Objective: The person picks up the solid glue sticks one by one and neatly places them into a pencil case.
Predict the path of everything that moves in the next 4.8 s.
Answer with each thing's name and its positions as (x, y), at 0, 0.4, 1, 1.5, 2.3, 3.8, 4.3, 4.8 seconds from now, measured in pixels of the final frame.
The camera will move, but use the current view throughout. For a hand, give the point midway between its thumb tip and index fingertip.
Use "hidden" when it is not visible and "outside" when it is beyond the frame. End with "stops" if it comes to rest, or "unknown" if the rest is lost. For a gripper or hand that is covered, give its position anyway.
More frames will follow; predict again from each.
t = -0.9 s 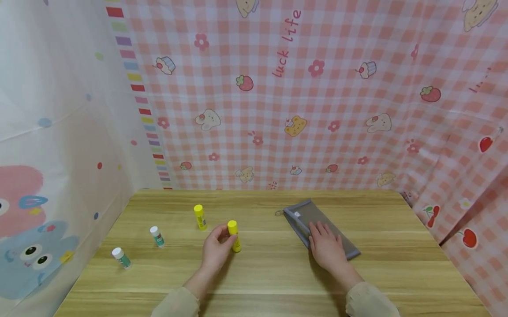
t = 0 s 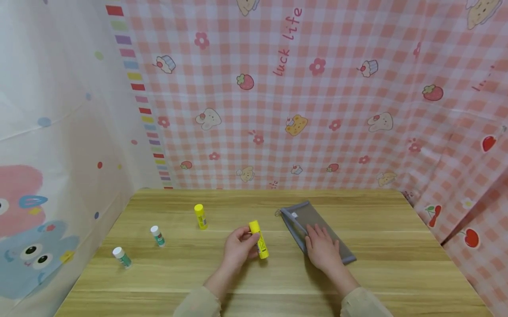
yellow glue stick: (259, 240) (270, 240) (284, 238) (291, 238) (295, 238) (313, 220) stops
left hand: (256, 229) (266, 229) (279, 228) (286, 228) (290, 228) (289, 228) (286, 225) (272, 221)

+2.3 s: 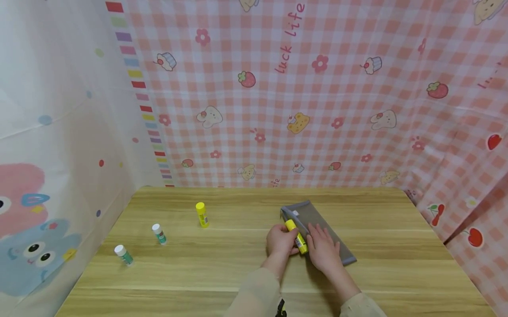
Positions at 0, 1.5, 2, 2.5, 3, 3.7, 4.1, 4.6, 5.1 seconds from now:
yellow glue stick: (297, 237) (315, 219) stops
left hand: (292, 227) (290, 226) (288, 223) (273, 219) (259, 216) (248, 211) (243, 210) (227, 209) (213, 208)

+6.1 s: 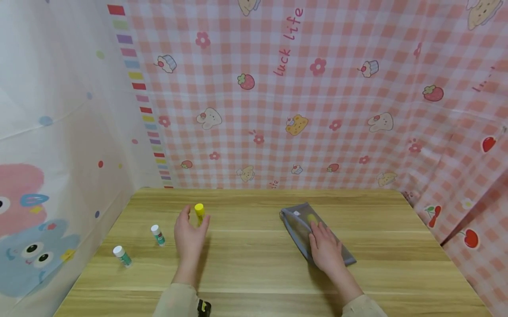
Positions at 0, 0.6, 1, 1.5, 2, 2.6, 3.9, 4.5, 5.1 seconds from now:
yellow glue stick: (201, 215) (201, 215) (200, 214) (200, 214) (204, 216) (214, 218) (240, 225) (256, 228) (270, 231)
left hand: (201, 209) (199, 209) (201, 209) (201, 210) (203, 210) (213, 210) (237, 216) (253, 218) (266, 221)

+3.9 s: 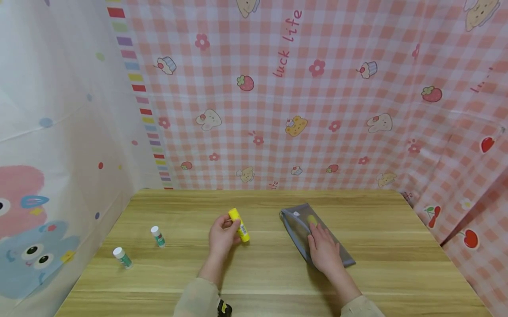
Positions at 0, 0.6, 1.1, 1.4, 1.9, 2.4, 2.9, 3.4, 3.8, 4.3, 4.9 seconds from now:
yellow glue stick: (240, 225) (256, 228) (270, 232) (274, 235) (284, 238) (290, 237) (294, 237) (296, 239) (297, 240) (298, 240) (307, 231)
left hand: (237, 217) (253, 218) (265, 222) (270, 225) (279, 227) (285, 226) (288, 226) (291, 228) stops

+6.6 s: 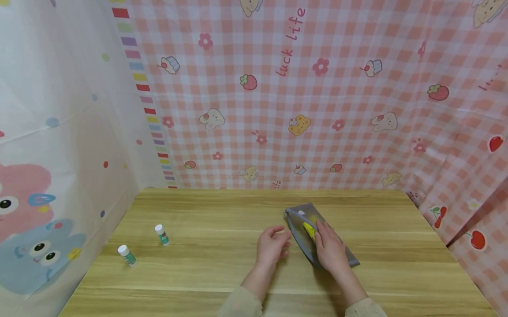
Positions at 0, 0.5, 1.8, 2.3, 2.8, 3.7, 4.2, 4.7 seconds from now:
left hand: (285, 227) (271, 224) (243, 220) (221, 221) (201, 224) (171, 225) (161, 224) (161, 224)

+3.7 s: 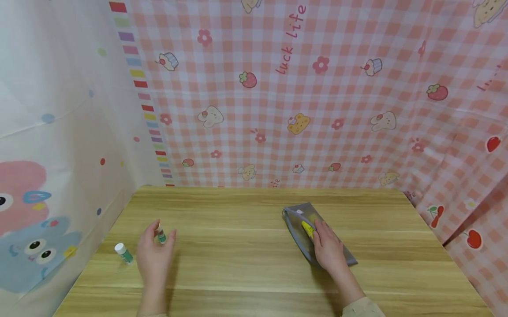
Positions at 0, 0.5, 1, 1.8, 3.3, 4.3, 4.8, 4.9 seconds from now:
green glue stick with white cap: (160, 234) (160, 234) (159, 233) (160, 233) (161, 233) (177, 233) (192, 231) (196, 231)
left hand: (169, 223) (159, 222) (158, 222) (161, 224) (162, 226) (178, 225) (194, 224) (197, 223)

